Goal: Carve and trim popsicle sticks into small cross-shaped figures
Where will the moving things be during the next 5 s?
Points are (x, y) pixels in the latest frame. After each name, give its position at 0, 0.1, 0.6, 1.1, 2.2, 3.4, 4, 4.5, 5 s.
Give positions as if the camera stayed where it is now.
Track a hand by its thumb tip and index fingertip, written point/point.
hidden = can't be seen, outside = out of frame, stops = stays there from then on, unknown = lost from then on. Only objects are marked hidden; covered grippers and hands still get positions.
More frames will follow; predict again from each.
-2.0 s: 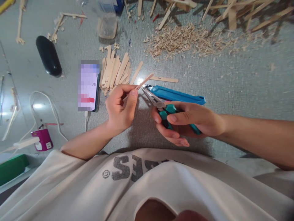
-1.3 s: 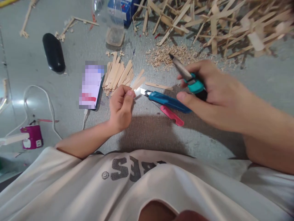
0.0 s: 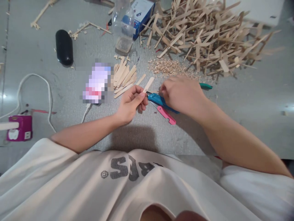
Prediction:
blue utility knife: (160, 101) (160, 101) (160, 101) (160, 101) hidden (162, 103) (168, 86) (167, 94) (165, 96)
wooden popsicle stick: (145, 90) (145, 90) (147, 89) (147, 91) (150, 98) (146, 88) (138, 86) (142, 87) (145, 89)
slotted wooden popsicle stick: (155, 92) (155, 93) (159, 91) (159, 94) (154, 96) (148, 87) (140, 81) (144, 81) (147, 83)
left hand: (151, 90)/(142, 96) (151, 90)/(142, 95) (150, 88)/(143, 97) (151, 91)/(145, 99) (158, 98)/(148, 106) (151, 85)/(147, 97) (144, 80)/(139, 93) (149, 85)/(143, 98) (150, 87)/(145, 99)
right hand: (161, 93)/(165, 95) (162, 93)/(164, 95) (162, 98)/(166, 97) (156, 99)/(163, 99) (154, 100)/(156, 103) (160, 105)/(163, 99) (163, 93)/(163, 87) (162, 96)/(155, 93) (159, 97)/(154, 94)

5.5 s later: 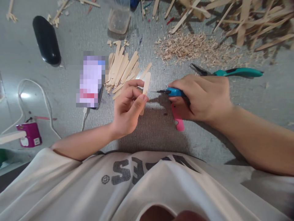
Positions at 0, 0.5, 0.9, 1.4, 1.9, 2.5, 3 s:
left hand: (149, 88)/(143, 103) (148, 88)/(145, 105) (148, 93)/(143, 104) (146, 94)/(144, 104) (152, 100)/(148, 109) (153, 98)/(148, 109) (154, 99)/(147, 109)

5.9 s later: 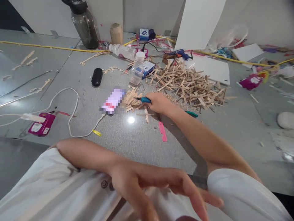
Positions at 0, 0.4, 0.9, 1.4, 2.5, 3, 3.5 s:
blue utility knife: (147, 100) (157, 106) (161, 119) (160, 132) (166, 149) (161, 147) (167, 137)
wooden popsicle stick: hidden (145, 115) (149, 130) (143, 123) (137, 132) (137, 131) (139, 133)
left hand: outside/(193, 219) (149, 166)/(152, 171) (138, 148)/(139, 134) (133, 135)/(139, 132) (135, 145)/(141, 126) (137, 144)/(141, 127) (132, 130)/(132, 132)
right hand: (147, 105)/(144, 105) (153, 113)/(152, 111) (152, 121)/(151, 116) (161, 138)/(159, 122) (149, 146)/(145, 135) (146, 141)/(143, 133) (153, 135)/(153, 126)

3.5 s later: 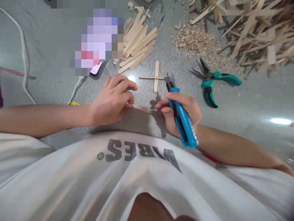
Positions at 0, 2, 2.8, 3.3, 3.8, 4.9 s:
blue utility knife: (181, 117) hidden (168, 133) (169, 132) (172, 133) (173, 132)
wooden popsicle stick: (139, 109) (137, 99) (138, 105) (138, 105) (138, 107) (138, 108)
left hand: (129, 101)/(129, 104) (135, 114)/(138, 92) (131, 116)/(144, 95) (129, 120)/(150, 96) (134, 118)/(149, 95) (134, 118)/(151, 94)

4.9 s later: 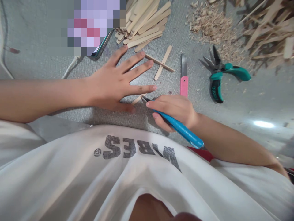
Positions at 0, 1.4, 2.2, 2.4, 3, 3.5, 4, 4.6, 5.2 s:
blue utility knife: (177, 125) (174, 126) (176, 130) (173, 129) (173, 129) (169, 129) (165, 128) (166, 129) (166, 130)
left hand: (134, 110)/(155, 84) (135, 106)/(153, 87) (134, 107)/(153, 86) (136, 107)/(151, 85) (137, 87)/(137, 92) (138, 87)/(131, 92) (138, 89)/(134, 93) (138, 89)/(130, 91) (136, 86)/(133, 85)
right hand: (154, 112)/(146, 109) (155, 111)/(147, 110) (155, 117)/(147, 112) (152, 114)/(145, 112) (152, 115)/(144, 111) (150, 115)/(141, 110) (147, 114)/(141, 108) (148, 115)/(140, 111) (149, 115)/(141, 112)

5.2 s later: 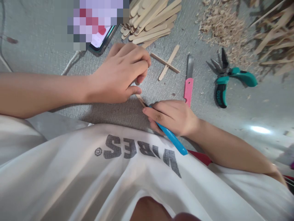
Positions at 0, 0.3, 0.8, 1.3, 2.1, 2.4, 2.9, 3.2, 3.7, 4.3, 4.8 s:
blue utility knife: (167, 133) (168, 133) (170, 135) (165, 135) (171, 134) (173, 134) (173, 134) (173, 135) stops
left hand: (139, 86)/(136, 84) (138, 87)/(136, 85) (138, 87)/(137, 86) (144, 88)/(139, 84) (131, 110)/(151, 94) (132, 110)/(151, 94) (131, 110)/(153, 93) (131, 109)/(153, 93) (131, 110)/(151, 92) (131, 109)/(151, 93) (132, 112)/(153, 96)

